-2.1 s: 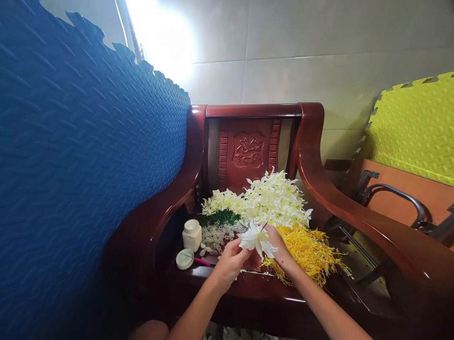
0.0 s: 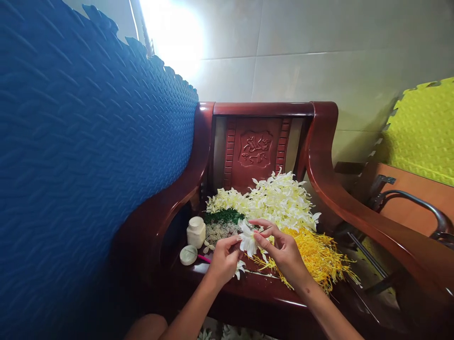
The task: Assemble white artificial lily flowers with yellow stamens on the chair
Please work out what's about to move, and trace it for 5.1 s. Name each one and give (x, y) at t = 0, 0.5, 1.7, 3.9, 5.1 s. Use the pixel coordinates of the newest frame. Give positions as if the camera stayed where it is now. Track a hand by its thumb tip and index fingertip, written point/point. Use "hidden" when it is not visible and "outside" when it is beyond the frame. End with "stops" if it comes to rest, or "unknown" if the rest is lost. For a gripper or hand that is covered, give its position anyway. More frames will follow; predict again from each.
white artificial lily on pink holder: (248, 239) (247, 236) (245, 252) hidden (240, 239)
white petal layer: hidden hidden hidden (261, 242) (251, 236)
left hand: (244, 249)/(248, 255) (243, 247)/(249, 250) (240, 235)/(248, 238) unknown
right hand: (257, 235)/(259, 243) (258, 234)/(254, 234) (258, 244)/(256, 239) (261, 225)/(266, 230) (257, 228)/(261, 234)

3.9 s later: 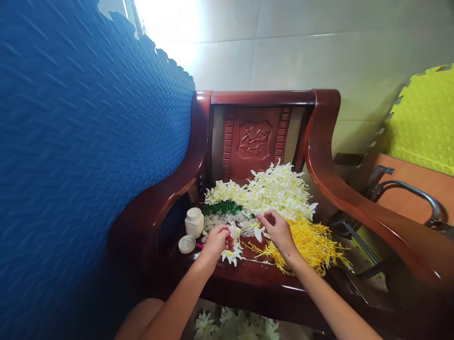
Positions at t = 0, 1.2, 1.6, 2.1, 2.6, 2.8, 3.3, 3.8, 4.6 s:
white artificial lily on pink holder: hidden (237, 228) (242, 227) (242, 230) (247, 234) (249, 237) (246, 243) stops
white petal layer: (258, 231) (248, 226) (245, 226) hidden hidden hidden hidden hidden hidden
right hand: (258, 215)/(263, 220) (254, 217)/(258, 223) (252, 221)/(254, 223) (253, 229)/(251, 226) (257, 234)/(258, 230) (262, 234)/(259, 229) (259, 244)/(254, 236) (257, 246)/(256, 237) (257, 248)/(254, 241)

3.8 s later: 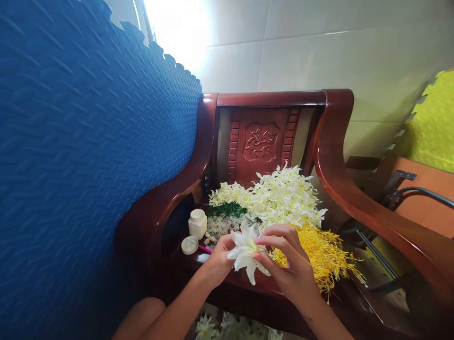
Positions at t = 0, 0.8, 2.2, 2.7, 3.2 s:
white artificial lily on pink holder: (249, 251) (246, 251) (247, 254) (242, 250) (249, 237)
left hand: (252, 251)/(255, 246) (248, 248)/(253, 247) (252, 255)/(256, 252) (245, 251)/(249, 244) (245, 234)/(244, 239)
right hand: (258, 252)/(257, 243) (258, 254)/(255, 247) (258, 255)/(255, 252) (250, 251)/(250, 255) (259, 239)/(255, 234)

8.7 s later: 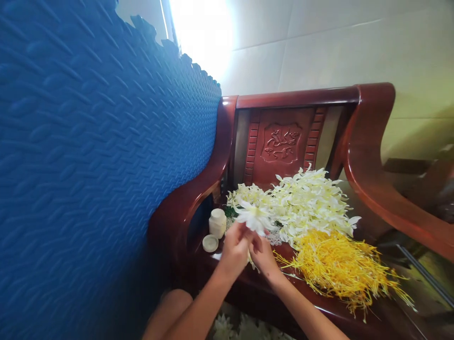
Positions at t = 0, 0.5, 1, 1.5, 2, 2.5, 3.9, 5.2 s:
white artificial lily on pink holder: (254, 217) (227, 212) (248, 230) (247, 230) (248, 231) (247, 230) (247, 228) (219, 201)
pink glue applicator stick: hidden (285, 235) (293, 242) (295, 244) (300, 244) (302, 245) (306, 246) (226, 246)
left hand: (257, 227)/(259, 229) (231, 219)/(230, 223) (247, 240)/(250, 245) (247, 240)/(249, 243) (249, 241)/(250, 243) (249, 240)/(250, 244) (251, 238)/(252, 246) (225, 212)/(229, 213)

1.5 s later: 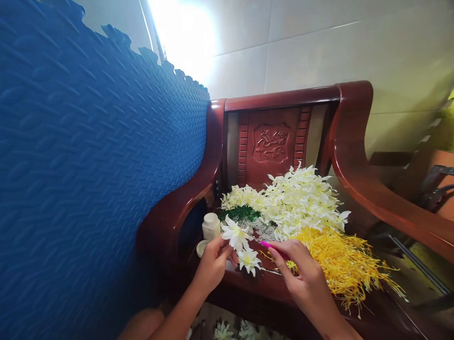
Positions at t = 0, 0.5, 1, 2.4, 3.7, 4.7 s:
white artificial lily on pink holder: (236, 233) (237, 234) (236, 234) (235, 232) (207, 206) (238, 218)
pink glue applicator stick: (272, 247) (277, 247) (278, 248) (281, 249) (217, 252) hidden
left hand: (236, 244)/(239, 247) (238, 244)/(240, 247) (239, 244)/(240, 248) (239, 242)/(241, 249) (213, 217)/(217, 218) (246, 230)/(245, 232)
right hand: (274, 255)/(267, 247) (275, 255)/(269, 248) (277, 256)/(269, 248) (278, 257)/(271, 247) (221, 252)/(220, 252) (276, 230)/(273, 228)

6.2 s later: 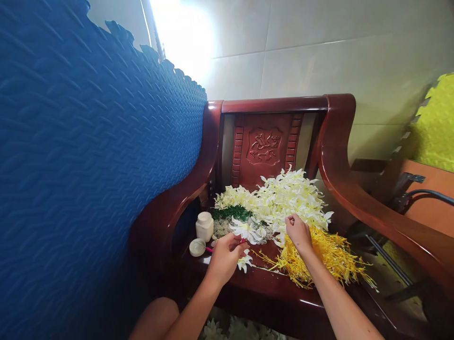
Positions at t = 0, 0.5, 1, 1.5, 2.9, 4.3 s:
white artificial lily on pink holder: (246, 231) (249, 233) (252, 238) (253, 236) (258, 241) (260, 248)
white petal layer: (281, 231) (276, 226) (265, 229) (257, 224) hidden hidden
left hand: (251, 244)/(248, 245) (249, 244)/(249, 248) (249, 251)/(250, 254) (251, 250)/(251, 252) (256, 252)/(263, 246) (255, 253)/(264, 245)
right hand: (288, 218)/(286, 221) (282, 212)/(285, 219) (276, 217)/(283, 227) (268, 222)/(278, 234) (270, 237)/(265, 228) (273, 244)/(265, 238)

